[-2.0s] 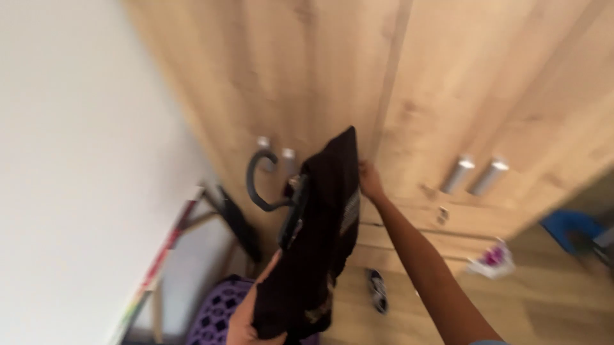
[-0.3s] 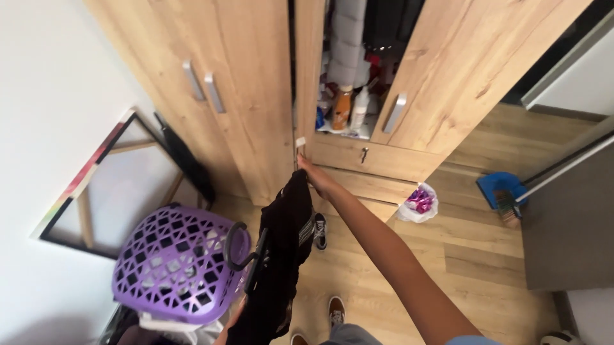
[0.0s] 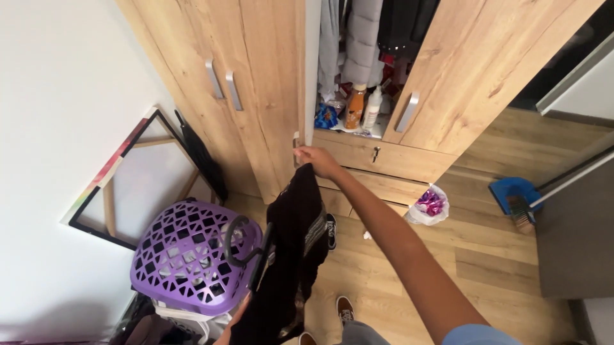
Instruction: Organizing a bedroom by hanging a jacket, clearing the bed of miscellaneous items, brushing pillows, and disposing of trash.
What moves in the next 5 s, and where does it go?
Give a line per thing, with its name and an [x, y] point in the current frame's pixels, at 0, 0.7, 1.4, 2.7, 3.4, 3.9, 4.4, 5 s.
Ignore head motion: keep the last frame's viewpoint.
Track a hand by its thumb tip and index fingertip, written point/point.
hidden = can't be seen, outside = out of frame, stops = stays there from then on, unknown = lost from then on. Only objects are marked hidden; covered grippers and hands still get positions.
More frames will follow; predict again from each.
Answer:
black jacket with zigzag pattern on a hanger: [291, 254] [495, 106] outside outside outside outside outside outside
wooden wardrobe door with silver handle: [307, 72] outside stops
left hand: [289, 342]/[275, 309] [314, 204]/[282, 150] outside outside outside outside outside outside
right hand: [297, 150]/[292, 147] [381, 24]/outside outside outside outside outside outside outside

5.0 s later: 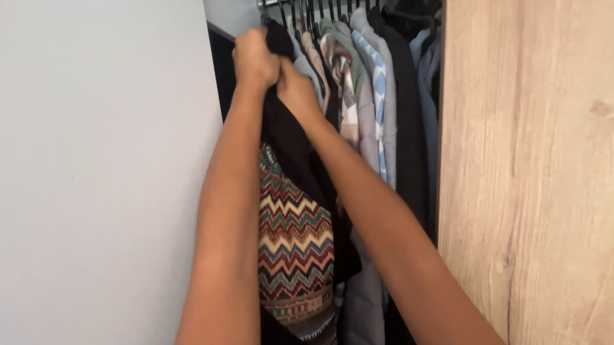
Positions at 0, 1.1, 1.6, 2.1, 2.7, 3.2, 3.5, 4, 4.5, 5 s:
black jacket with zigzag pattern on a hanger: [296, 206] [300, 235] [274, 249] [273, 261] [264, 318] hidden hidden hidden hidden hidden
wooden wardrobe door with silver handle: [101, 172] [101, 172] [101, 172] [101, 172] outside outside outside outside outside hidden
left hand: [263, 56]/[272, 48] [266, 70]/[268, 36] unknown
right hand: [277, 77]/[276, 67] [260, 125]/[271, 85] [252, 288]/[256, 239] [270, 321]/[263, 296] outside outside outside outside unknown

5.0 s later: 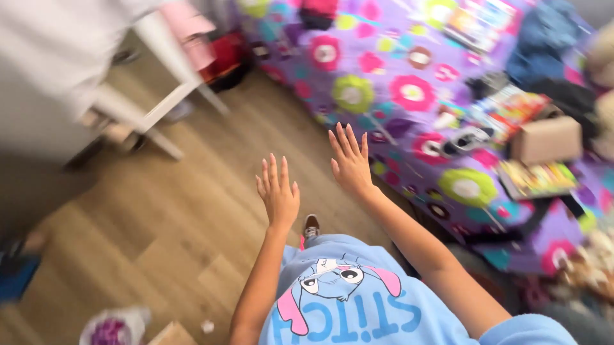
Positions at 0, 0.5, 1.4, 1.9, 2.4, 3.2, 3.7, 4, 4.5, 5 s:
small knotted black plastic bag: [487, 86] [487, 86] [487, 86] [487, 86] [486, 85] [465, 90] [469, 71] [480, 60] [493, 56] [498, 51]
left hand: [293, 185]/[284, 159] [361, 115]/[370, 88] [424, 93]/[444, 72] [457, 109]/[473, 84] [464, 102]/[466, 77] [467, 81]/[463, 86] [473, 52]/[471, 41] [476, 69]/[483, 55] [486, 48]/[490, 48] [495, 41]/[499, 41]
right hand: [334, 161]/[328, 133] [401, 125]/[417, 95] [451, 132]/[479, 116] [494, 136]/[519, 117] [490, 127]/[513, 110] [459, 96]/[484, 92] [477, 92]/[474, 87] [491, 67]/[484, 65] [504, 50]/[505, 46] [503, 49]/[503, 52]

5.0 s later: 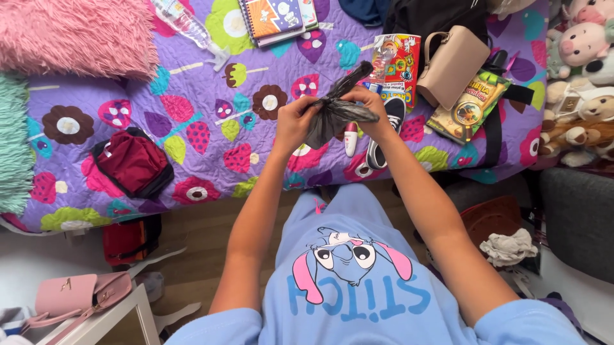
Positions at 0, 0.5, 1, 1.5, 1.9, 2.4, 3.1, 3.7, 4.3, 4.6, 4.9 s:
small knotted black plastic bag: [333, 113] [329, 115] [349, 99] [372, 103] [427, 118] [546, 162] outside outside outside outside outside
left hand: [320, 106]/[323, 103] [313, 87]/[316, 88] [314, 96]/[300, 77] [363, 103]/[360, 75] [419, 113]/[413, 116] [529, 151]/[516, 152] [582, 213]/[589, 194] outside outside outside outside
right hand: [335, 108]/[337, 103] [362, 73]/[344, 70] [342, 112]/[350, 95] [338, 132]/[366, 99] [394, 133]/[425, 116] [496, 166]/[523, 155] [582, 221]/[606, 218] outside outside outside outside

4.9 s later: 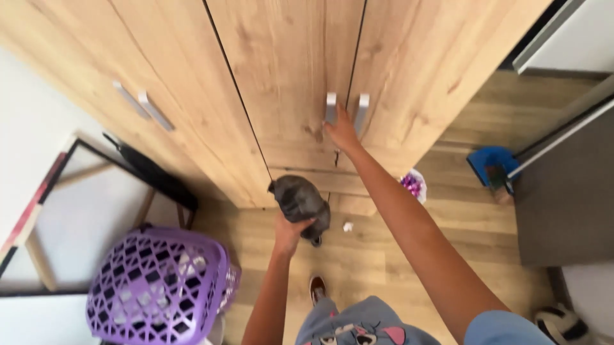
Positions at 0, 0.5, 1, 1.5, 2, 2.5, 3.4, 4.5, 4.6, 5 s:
wooden wardrobe door with silver handle: [288, 77] [280, 78] [226, 103] [210, 50] [210, 50] [210, 50] [210, 50] [231, 11] [251, 13] [262, 9]
wooden wardrobe door with silver handle: [427, 77] [427, 77] [427, 77] [442, 38] [493, 51] [548, 83] [548, 83] [481, 12] [472, 6] outside
small knotted black plastic bag: [301, 202] [306, 216] [294, 224] [298, 193] [310, 166] [342, 110] [331, 116] [332, 117] [332, 117] hidden
left hand: [321, 217]/[299, 195] [320, 231]/[303, 210] [305, 224]/[284, 208] [316, 203]/[292, 188] [326, 176]/[307, 160] [354, 123]/[337, 114] [346, 132]/[329, 126] [299, 140]/[275, 119] [320, 122]/[303, 101] [343, 89]/[330, 63]
right hand: [321, 122]/[338, 103] [291, 167]/[303, 147] [248, 200]/[241, 177] [344, 124]/[362, 107] [396, 190]/[406, 180] [423, 241]/[435, 232] [391, 222]/[388, 203] [345, 136]/[349, 117] [341, 127]/[345, 108] [346, 113]/[354, 86]

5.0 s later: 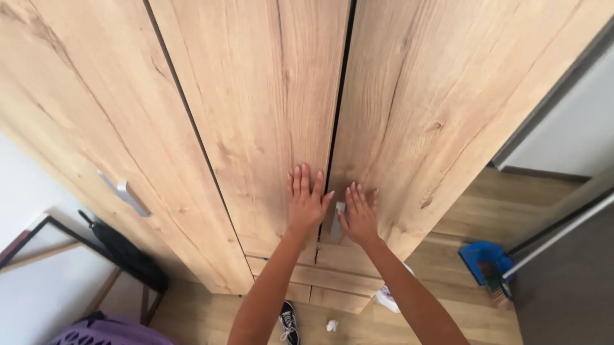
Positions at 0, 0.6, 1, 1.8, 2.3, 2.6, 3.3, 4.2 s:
wooden wardrobe door with silver handle: [264, 125] [279, 132] [279, 132] hidden hidden hidden hidden hidden
wooden wardrobe door with silver handle: [436, 125] [411, 140] [411, 140] hidden hidden hidden hidden hidden
left hand: [334, 194]/[322, 171] [301, 260]/[292, 240] outside outside unknown
right hand: [337, 212]/[345, 188] [302, 276]/[291, 251] outside outside unknown

